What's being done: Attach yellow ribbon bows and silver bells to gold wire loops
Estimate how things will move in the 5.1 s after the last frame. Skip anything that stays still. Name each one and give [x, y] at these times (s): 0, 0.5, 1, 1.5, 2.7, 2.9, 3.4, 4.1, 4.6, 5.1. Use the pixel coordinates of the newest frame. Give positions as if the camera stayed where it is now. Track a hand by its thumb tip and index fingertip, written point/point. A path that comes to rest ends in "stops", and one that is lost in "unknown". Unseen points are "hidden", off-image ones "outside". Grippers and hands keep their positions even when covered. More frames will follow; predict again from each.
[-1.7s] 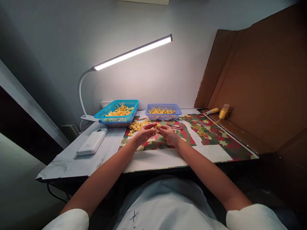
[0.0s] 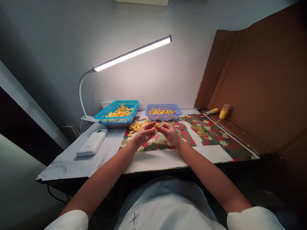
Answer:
yellow ribbon bow: [157, 126] [156, 127] [156, 128] [157, 128] [157, 127] [156, 127] [156, 132] [155, 134] [157, 133] [160, 133]
thin gold wire loop: hidden hidden hidden hidden hidden hidden [158, 127] [173, 121] [165, 126] [159, 128]
left hand: [155, 130]/[154, 123] [156, 130]/[155, 124] [156, 132]/[155, 125] [156, 132]/[156, 125] [158, 130]/[157, 124] [158, 132]/[158, 126] [159, 135]/[160, 129] [156, 137]/[159, 132] [158, 131]/[160, 129] [156, 125]/[157, 123]
right hand: [158, 127]/[160, 129] [158, 128]/[159, 130] [158, 129]/[158, 130] [158, 129]/[158, 131] [159, 126]/[159, 123] [158, 129]/[155, 130] [161, 122]/[160, 126] [200, 100]/[198, 103] [170, 115]/[172, 116] [161, 128]/[161, 130]

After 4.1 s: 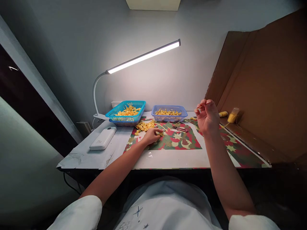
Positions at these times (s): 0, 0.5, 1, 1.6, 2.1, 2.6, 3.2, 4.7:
thin gold wire loop: [179, 122] [171, 127] [165, 128] stops
left hand: [161, 137]/[164, 132] [163, 131]/[165, 130] [162, 125]/[162, 123] [162, 124]/[163, 123] [163, 125]/[164, 126] [165, 129]/[164, 129] [165, 127]/[165, 128] [155, 121]/[153, 118]
right hand: [207, 102]/[205, 105] [176, 116]/[178, 117] [166, 128]/[166, 130] [165, 128]/[165, 130] [166, 128]/[165, 130] [164, 129]/[165, 132] [165, 128]/[165, 130] [185, 110]/[185, 113]

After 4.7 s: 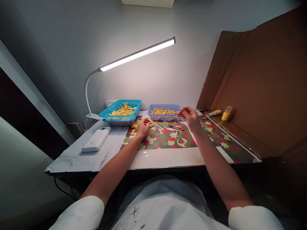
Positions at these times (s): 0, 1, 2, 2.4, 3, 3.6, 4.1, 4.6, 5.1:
thin gold wire loop: [162, 126] [161, 127] [171, 126] [169, 126] [170, 128] [170, 128] [172, 128] [172, 128] [170, 127]
left hand: [151, 120]/[149, 118] [146, 118]/[144, 117] [171, 137]/[173, 134] [170, 135]/[167, 135] [162, 127]/[157, 131] [163, 132]/[158, 136] [169, 138]/[168, 138] [152, 129]/[151, 129] [157, 133]/[153, 132]
right hand: [180, 109]/[180, 111] [181, 113]/[182, 115] [171, 115]/[172, 116] [170, 114]/[171, 116] [179, 113]/[181, 117] [179, 113]/[182, 116] [177, 114]/[179, 117] [194, 108]/[194, 113] [173, 117]/[174, 120]

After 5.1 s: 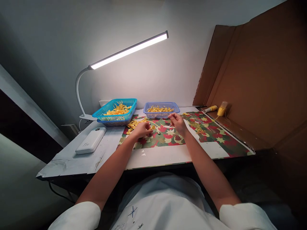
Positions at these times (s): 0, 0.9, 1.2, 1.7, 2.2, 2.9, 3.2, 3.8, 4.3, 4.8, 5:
yellow ribbon bow: [151, 128] [159, 125] [159, 128] [159, 126] stops
left hand: [154, 132]/[150, 131] [158, 127]/[156, 125] [159, 129]/[155, 127] [158, 127]/[156, 127] [158, 126]/[154, 126] [159, 126]/[155, 125] [159, 126]/[154, 126] [159, 126]/[155, 126] stops
right hand: [169, 115]/[170, 118] [162, 123]/[166, 128] [161, 125]/[162, 129] [161, 124]/[162, 128] [161, 124]/[165, 129] [160, 125]/[165, 130] [161, 125]/[165, 129] [161, 126]/[163, 130] [160, 126]/[161, 130] [158, 127]/[161, 130] [157, 127]/[160, 129]

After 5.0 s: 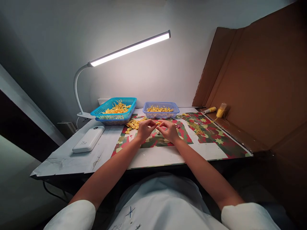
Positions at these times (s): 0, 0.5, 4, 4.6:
left hand: [157, 125]/[156, 126] [160, 127]/[157, 128] [159, 158]/[161, 158] [164, 157]/[164, 151]
right hand: [157, 127]/[160, 129] [157, 127]/[163, 130] [161, 106]/[161, 107] [157, 114]/[158, 114]

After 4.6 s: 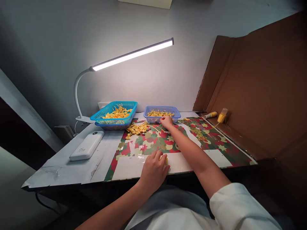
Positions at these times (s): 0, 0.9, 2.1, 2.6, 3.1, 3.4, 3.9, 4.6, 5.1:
thin gold wire loop: [159, 137] [159, 140] [159, 142] stops
left hand: [166, 165]/[167, 158] [153, 131]/[155, 121] [148, 121]/[154, 126] [149, 121]/[156, 124] [149, 121]/[156, 123] [151, 122]/[157, 123] [156, 130]/[156, 129] [157, 127]/[156, 130] [156, 127]/[157, 130]
right hand: [158, 119]/[159, 118] [156, 115]/[154, 116] [156, 128]/[157, 128] [154, 130]/[156, 129] [152, 131]/[155, 130] [153, 131]/[156, 130] [159, 128]/[162, 127] [159, 127]/[159, 129] [159, 127]/[159, 129]

